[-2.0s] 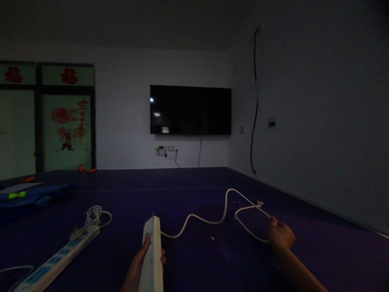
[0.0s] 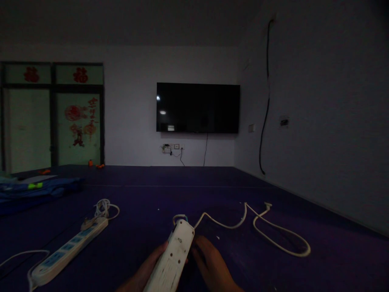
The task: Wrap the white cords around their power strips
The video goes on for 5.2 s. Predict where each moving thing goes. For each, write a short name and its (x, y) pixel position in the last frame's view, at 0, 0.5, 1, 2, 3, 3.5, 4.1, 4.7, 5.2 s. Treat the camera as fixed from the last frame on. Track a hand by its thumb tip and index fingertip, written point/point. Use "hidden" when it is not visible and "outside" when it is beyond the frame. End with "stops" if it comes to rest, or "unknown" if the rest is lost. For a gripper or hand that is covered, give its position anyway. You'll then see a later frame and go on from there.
white power strip with cord: (173, 260) (174, 264) (181, 268) (175, 269) (179, 268) (184, 269) (186, 269) (184, 272) (184, 273)
left hand: (168, 242)/(182, 263) (172, 258)/(184, 266) (177, 264)/(183, 266) (163, 235)/(179, 249) (174, 264)/(179, 254) (175, 269)/(180, 250) (178, 276)/(181, 254) (180, 266)/(180, 260) (179, 270)/(180, 264)
right hand: (193, 251)/(185, 240) (201, 242)/(193, 232) (195, 245)/(189, 231) (206, 260)/(197, 234) (203, 259)/(196, 236) (200, 259)/(194, 235) (199, 260)/(193, 238) (196, 262)/(192, 245) (195, 262)/(193, 246)

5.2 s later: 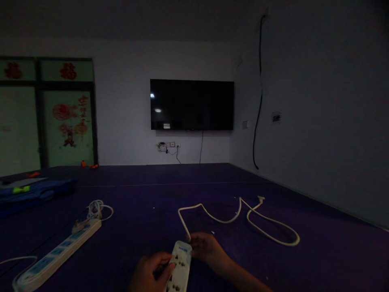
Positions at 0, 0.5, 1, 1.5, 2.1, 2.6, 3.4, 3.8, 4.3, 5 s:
left hand: (174, 267)/(175, 261) (175, 266)/(176, 255) (175, 272)/(180, 254) (176, 276)/(180, 256) (177, 273)/(179, 255) (175, 269)/(180, 255) (161, 273)/(175, 246) (160, 274)/(177, 247) (160, 271)/(174, 247) (161, 272)/(177, 252)
right hand: (190, 258)/(188, 242) (189, 258)/(185, 243) (188, 257)/(183, 239) (187, 254)/(185, 244) (187, 254)/(183, 243) (188, 256)/(183, 247) (187, 256)/(181, 245) (186, 253)/(184, 241) (187, 252)/(183, 247) (188, 255)/(181, 254)

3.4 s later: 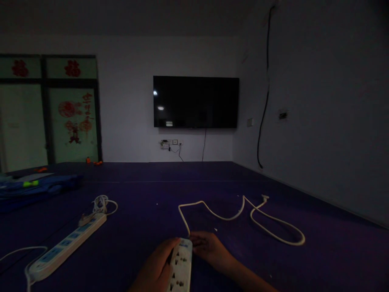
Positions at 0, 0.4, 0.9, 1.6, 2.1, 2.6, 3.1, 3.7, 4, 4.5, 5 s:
white power strip with cord: (181, 268) (180, 267) (179, 267) (180, 267) (180, 266) (180, 266) (181, 263) (181, 256) (180, 251) (177, 243) (179, 250)
left hand: (164, 266)/(179, 242) (164, 268)/(180, 242) (164, 265)/(178, 242) (165, 266)/(180, 247) (163, 268)/(181, 248) (163, 267)/(179, 247) (162, 260)/(177, 245) (194, 180)/(189, 172) (185, 172)/(185, 179) (149, 153)/(152, 153) (144, 150)/(144, 149)
right hand: (190, 252)/(184, 240) (189, 249)/(187, 237) (190, 248)/(186, 242) (191, 250)/(184, 250) (192, 249)/(183, 247) (209, 226)/(205, 218) (234, 189)/(226, 194) (195, 160)/(178, 175) (181, 165)/(174, 179) (208, 218)/(203, 194) (196, 164)/(192, 169)

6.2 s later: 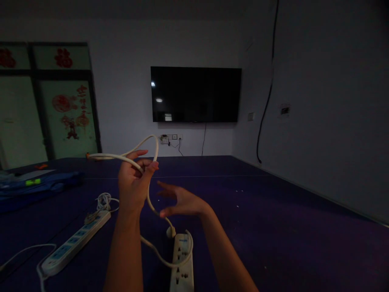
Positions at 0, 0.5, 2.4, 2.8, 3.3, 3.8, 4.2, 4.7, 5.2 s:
white power strip with cord: (182, 265) (183, 266) (218, 225) (234, 223) (251, 221) (241, 230) stops
left hand: (159, 164)/(147, 152) (141, 161)/(124, 151) (116, 171)/(110, 172) (149, 179)/(139, 170) (194, 212)/(202, 206) (188, 192)/(190, 198) (168, 187)/(173, 187) (169, 183)/(169, 180) (156, 169)/(163, 167)
right hand: (160, 220)/(156, 187) (151, 222)/(150, 227) (204, 176)/(214, 185) (204, 180)/(219, 189) (207, 178)/(214, 187) (182, 178)/(182, 187) (179, 195)/(175, 179) (181, 181)/(183, 189) (196, 167)/(194, 171)

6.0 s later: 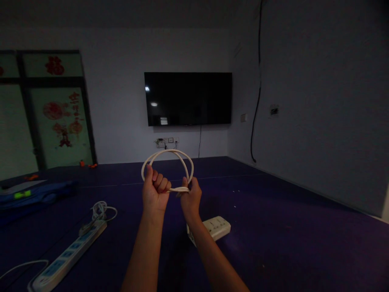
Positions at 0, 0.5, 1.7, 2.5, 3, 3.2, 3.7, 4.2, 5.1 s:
white power strip with cord: (210, 230) (209, 233) (196, 257) (164, 257) (164, 257) (164, 257) (165, 257) (166, 256) (149, 256)
left hand: (150, 164)/(154, 182) (186, 186)/(183, 184) (167, 170)/(181, 181) (167, 200)/(163, 204) (163, 197)/(157, 200) (165, 197)/(160, 199) (165, 195)/(160, 199) (166, 192)/(159, 199) (133, 177)/(133, 178)
right hand: (185, 179)/(184, 186) (175, 189)/(172, 187) (191, 178)/(192, 185) (253, 165)/(248, 170) (233, 170)/(230, 169) (225, 175)/(224, 171) (223, 172)/(216, 167) (227, 175)/(215, 175) (224, 172)/(224, 176)

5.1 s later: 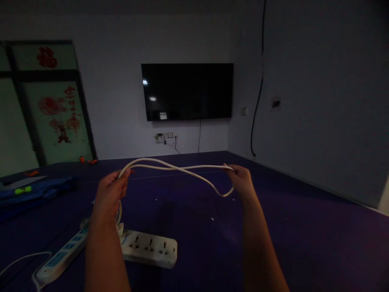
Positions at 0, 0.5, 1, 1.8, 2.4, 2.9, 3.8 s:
white power strip with cord: (149, 248) (155, 248) (159, 253) (171, 245) (189, 256) (191, 252) (193, 246)
left hand: (131, 172)/(131, 173) (133, 165)/(130, 168) (139, 163)/(138, 167) (140, 157)/(136, 166) (150, 159)/(147, 160) (155, 170)/(164, 165) (159, 172)/(163, 159)
right hand: (224, 166)/(223, 170) (218, 176)/(222, 177) (180, 195)/(177, 162) (177, 171)/(173, 178) (175, 164)/(159, 182) (192, 162)/(180, 180) (174, 168)/(173, 184)

